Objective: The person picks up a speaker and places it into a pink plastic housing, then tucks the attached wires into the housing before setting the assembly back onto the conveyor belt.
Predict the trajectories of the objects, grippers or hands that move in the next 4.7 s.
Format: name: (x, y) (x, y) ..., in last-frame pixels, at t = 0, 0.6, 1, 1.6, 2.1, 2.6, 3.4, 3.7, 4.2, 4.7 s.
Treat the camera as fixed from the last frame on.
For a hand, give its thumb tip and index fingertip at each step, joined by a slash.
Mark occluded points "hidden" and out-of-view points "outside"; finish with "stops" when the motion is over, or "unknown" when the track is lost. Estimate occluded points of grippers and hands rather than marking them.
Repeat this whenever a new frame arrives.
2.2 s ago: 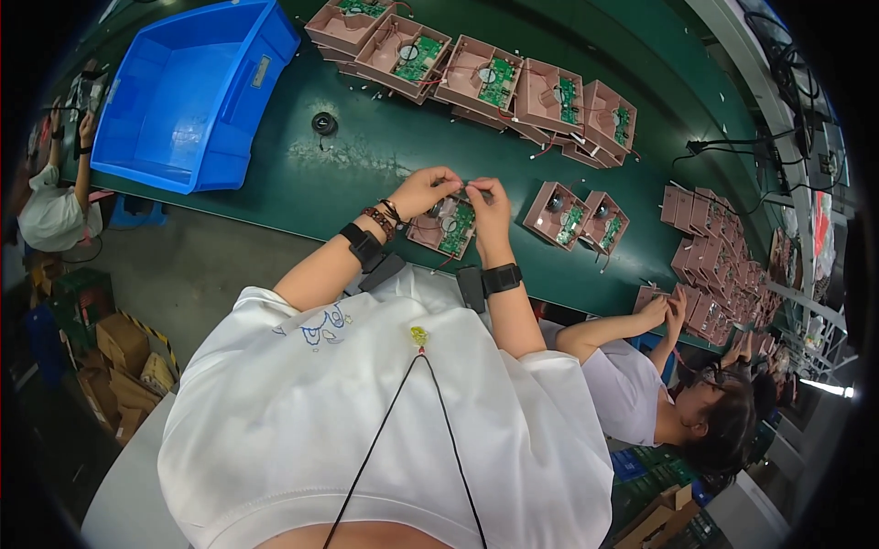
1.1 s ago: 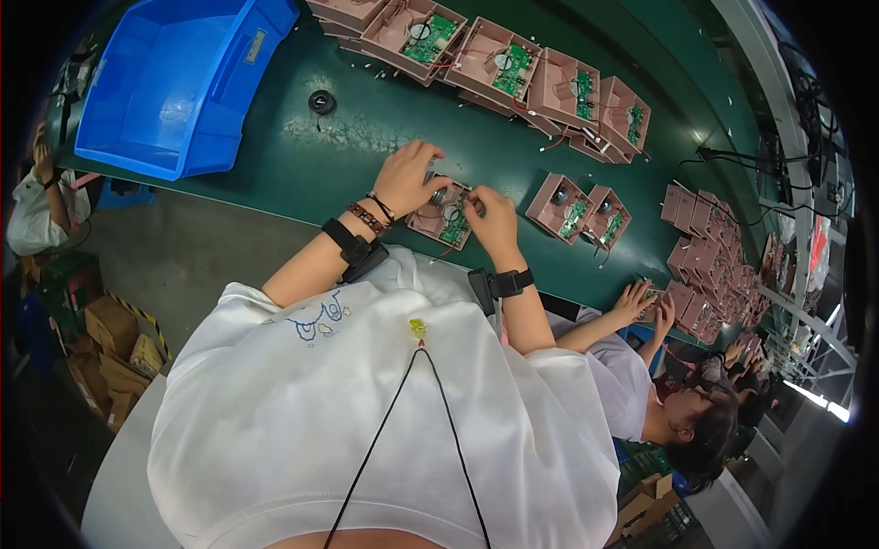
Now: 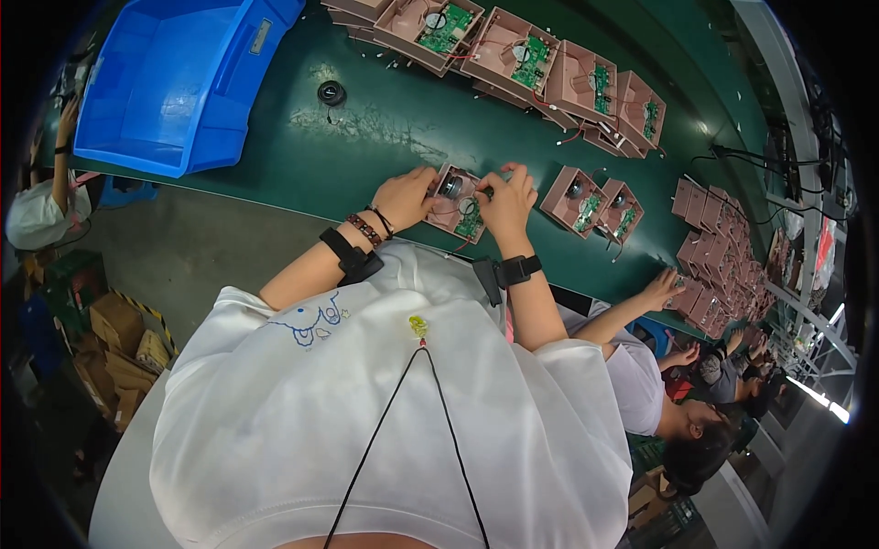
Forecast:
left hand: (432, 200)/(432, 182) (441, 183)/(444, 164) (452, 180)/(455, 174) (451, 185)/(457, 179) (454, 191)/(456, 185) (440, 198)/(447, 182) (436, 205)/(433, 165) (436, 212)/(433, 166) stops
right hand: (480, 194)/(483, 190) (472, 191)/(479, 185) (471, 193)/(478, 189) (472, 195)/(478, 194) (472, 196)/(478, 195) (475, 193)/(482, 191) (452, 198)/(460, 182) (450, 198)/(457, 182) (451, 198)/(458, 178) (449, 206)/(456, 180)

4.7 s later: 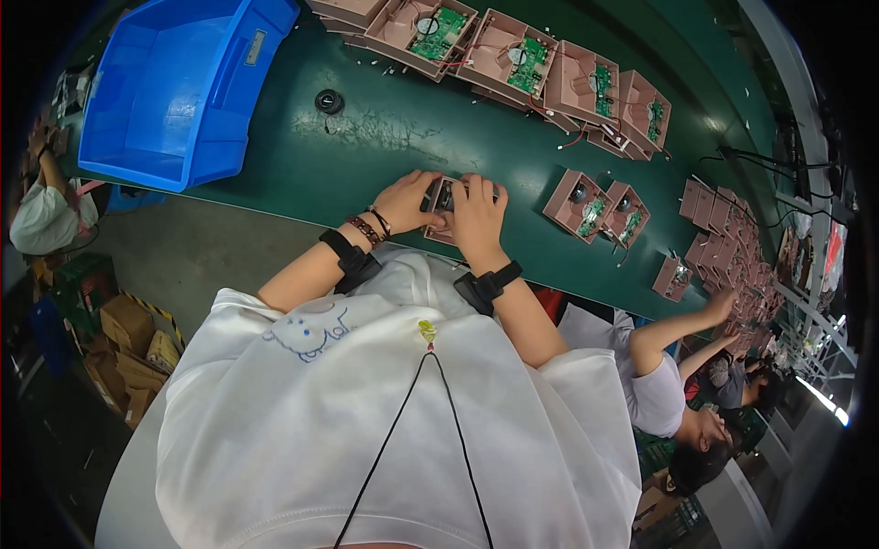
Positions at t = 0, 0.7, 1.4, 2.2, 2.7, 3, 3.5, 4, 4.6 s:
pink housing with circuit board and speaker: (448, 211) (458, 216) (458, 210) (544, 182) (592, 192) stops
round black speaker: (328, 102) (328, 102) (328, 102) (316, 105) (367, 136) (393, 158) (385, 166) (443, 178) (447, 211)
pink housing with circuit board: (644, 111) (644, 111) (644, 111) (644, 111) (644, 111) (634, 110) (584, 162) (477, 176) (482, 177)
left hand: (441, 219)/(440, 172) (454, 200)/(457, 193) (421, 178)/(423, 166) (326, 112)/(312, 91) (379, 143)/(365, 124) (402, 170)/(394, 145) (393, 176)/(389, 154) (439, 172)/(451, 158) (451, 188)/(472, 194)
right hand: (450, 213)/(457, 187) (469, 202)/(476, 197) (445, 230)/(447, 197) (527, 200)/(524, 179) (636, 145)/(643, 141) (623, 127)/(627, 119) (545, 193)/(547, 187) (446, 202)/(449, 195) (461, 209)/(470, 201)

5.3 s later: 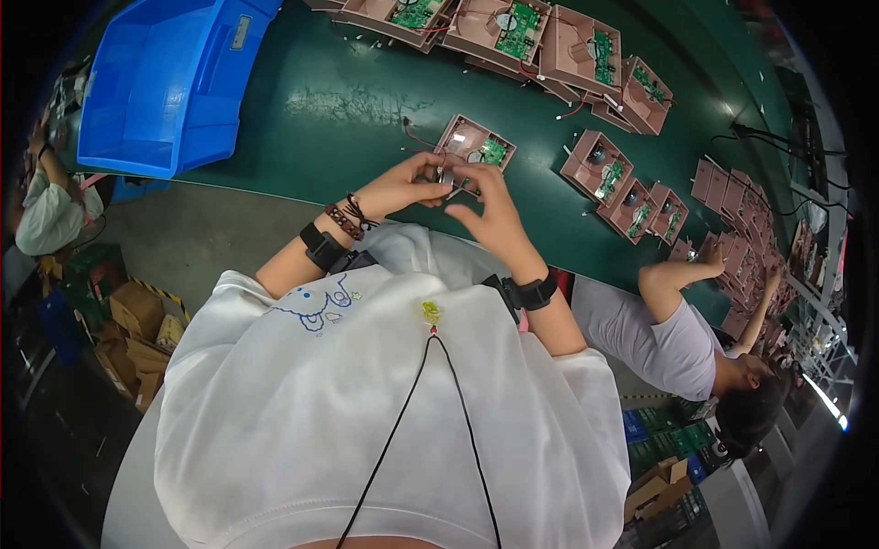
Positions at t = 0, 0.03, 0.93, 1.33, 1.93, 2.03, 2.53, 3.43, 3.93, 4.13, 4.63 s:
round black speaker: (445, 178) (445, 178) (462, 149) (462, 147) (462, 145) (462, 144) (456, 137) hidden hidden hidden (459, 140)
pink housing with circuit board: (475, 150) (475, 150) (471, 151) (471, 151) (471, 154) (470, 155) (468, 157) (474, 166) (472, 169) (471, 170) (468, 160)
left hand: (449, 198)/(457, 173) (450, 192)/(455, 168) (440, 173)/(433, 142) (439, 175)/(434, 142) (454, 143)/(447, 116) (455, 139)/(451, 115) (453, 135)/(449, 117) (484, 135)/(482, 132) (489, 135)/(485, 136) (484, 146)/(479, 139) (448, 127)/(446, 113)
right hand: (460, 187)/(469, 168) (454, 194)/(464, 171) (457, 162)/(473, 139) (457, 160)/(472, 139) (458, 162)/(471, 139) (459, 162)/(470, 138) (459, 155)/(469, 134) (496, 136)/(503, 133) (495, 141)/(502, 142) stops

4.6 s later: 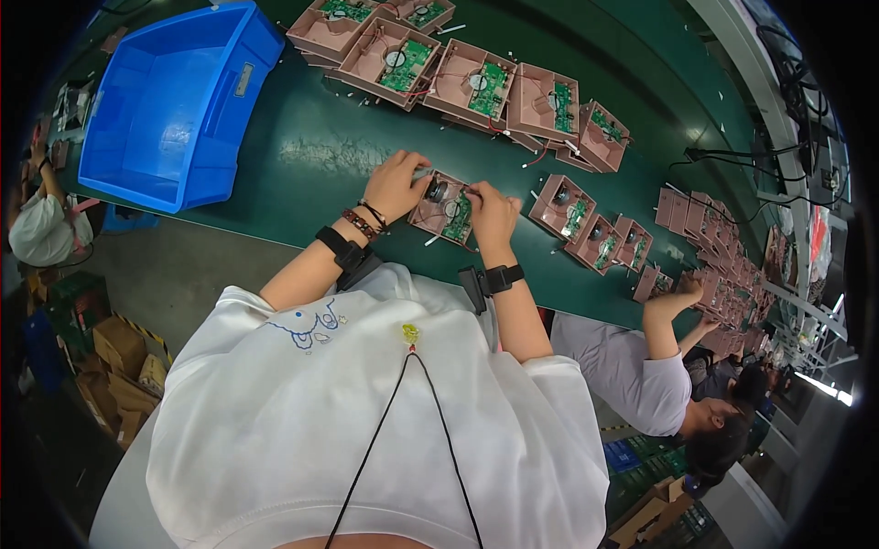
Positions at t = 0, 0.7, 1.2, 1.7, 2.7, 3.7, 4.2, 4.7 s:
round black speaker: (437, 191) (439, 192) (438, 191) (438, 190) (439, 187) (433, 192) (544, 215) (589, 247)
pink housing with circuit board: (445, 209) (445, 208) (444, 207) (449, 216) (447, 207) (439, 206) (555, 235) (595, 262)
pink housing with circuit board: (422, 12) (422, 12) (422, 12) (422, 12) (422, 12) (422, 12) (422, 12) (631, 119)
left hand: (427, 179)/(425, 166) (424, 196)/(423, 181) (427, 196)/(428, 180) (456, 194)/(459, 190) (435, 201)/(438, 170) (414, 203)/(412, 184) (521, 219)/(515, 203) (619, 117)/(620, 89)
right hand: (470, 195)/(473, 193) (470, 199)/(472, 191) (473, 198)/(476, 193) (471, 198)/(475, 192) (468, 202)/(469, 198) (448, 209)/(457, 203) (547, 239)/(562, 225) (588, 271)/(594, 261)

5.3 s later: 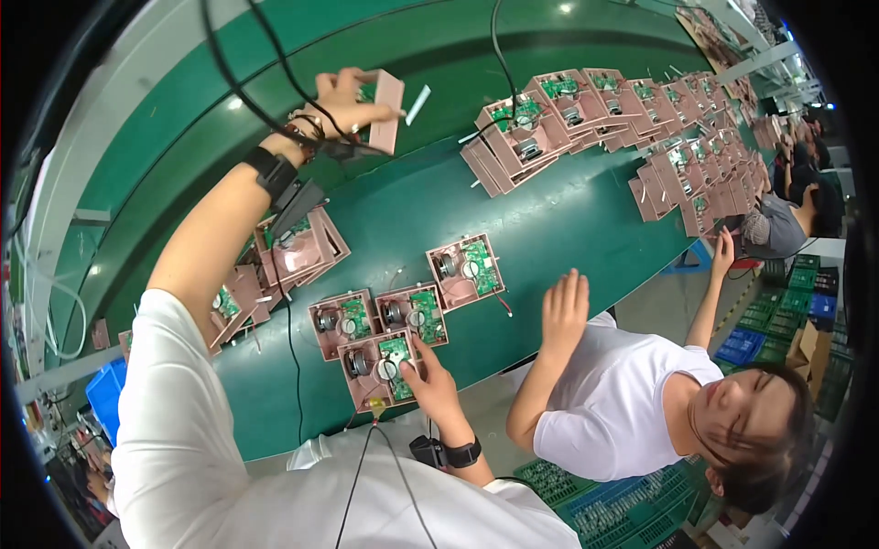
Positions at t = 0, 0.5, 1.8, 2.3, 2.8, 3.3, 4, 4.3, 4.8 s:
round black speaker: (358, 362) (327, 412) (342, 397) (349, 348) (379, 318) (375, 330) stops
pink housing with circuit board: (380, 371) (355, 412) (369, 408) (368, 352) (396, 321) (395, 339) stops
pink housing with circuit board: (371, 111) (238, 177) (285, 362) (280, 359) (321, 365) (328, 246) (292, 231) (290, 229) (285, 234)
left hand: (385, 118)/(352, 76) (201, 242)/(168, 157) (276, 379)/(241, 357) (250, 377)/(247, 373) (279, 387)/(277, 382) (293, 352)/(274, 326) (318, 407)/(319, 397) (323, 406)/(326, 396) (328, 406)/(330, 398)
right hand: (398, 368)/(414, 340) (363, 413)/(376, 376) (373, 421)/(389, 392) (376, 351)/(389, 332) (412, 321)/(428, 300) (338, 260)/(351, 224) (302, 216)/(306, 192) (299, 215)/(306, 189) (300, 218)/(301, 193)

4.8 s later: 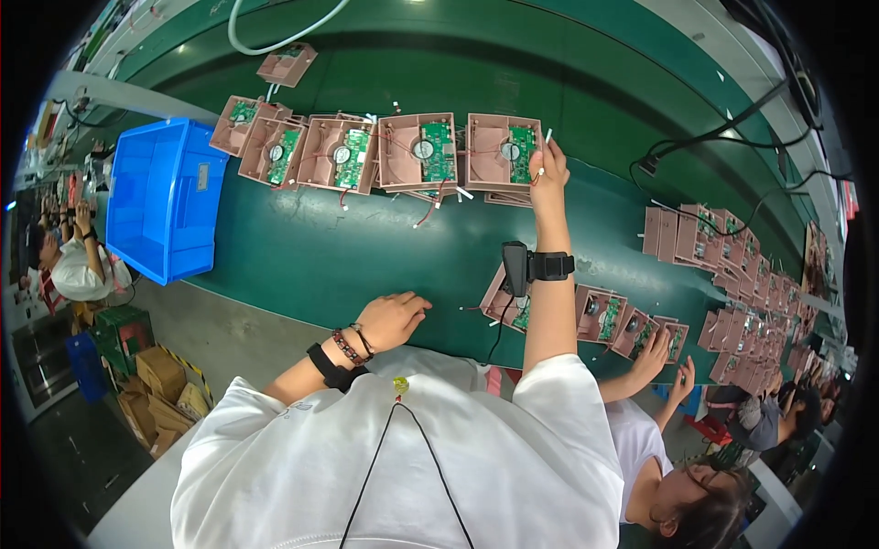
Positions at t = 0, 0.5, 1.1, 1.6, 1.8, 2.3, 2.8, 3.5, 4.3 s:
pink housing with circuit board: (286, 65) (286, 65) (320, 65) (340, 58) (379, 34) (484, 289) (458, 328) (608, 211) (572, 186)
left hand: (422, 315)/(425, 308) (373, 289)/(381, 275) (340, 60)/(338, 33) (348, 64)/(357, 34) (382, 39)/(397, 6) (427, 317)/(489, 270) (423, 357)/(483, 320) (382, 319)/(392, 289) (397, 331)/(398, 303)
right hand: (528, 153)/(536, 134) (559, 163)/(563, 152) (398, 268)/(409, 254) (378, 271)/(391, 248) (378, 272)/(390, 250) (372, 278)/(385, 257) (482, 338)/(476, 304) (625, 218)/(632, 209) (597, 196)/(593, 194)

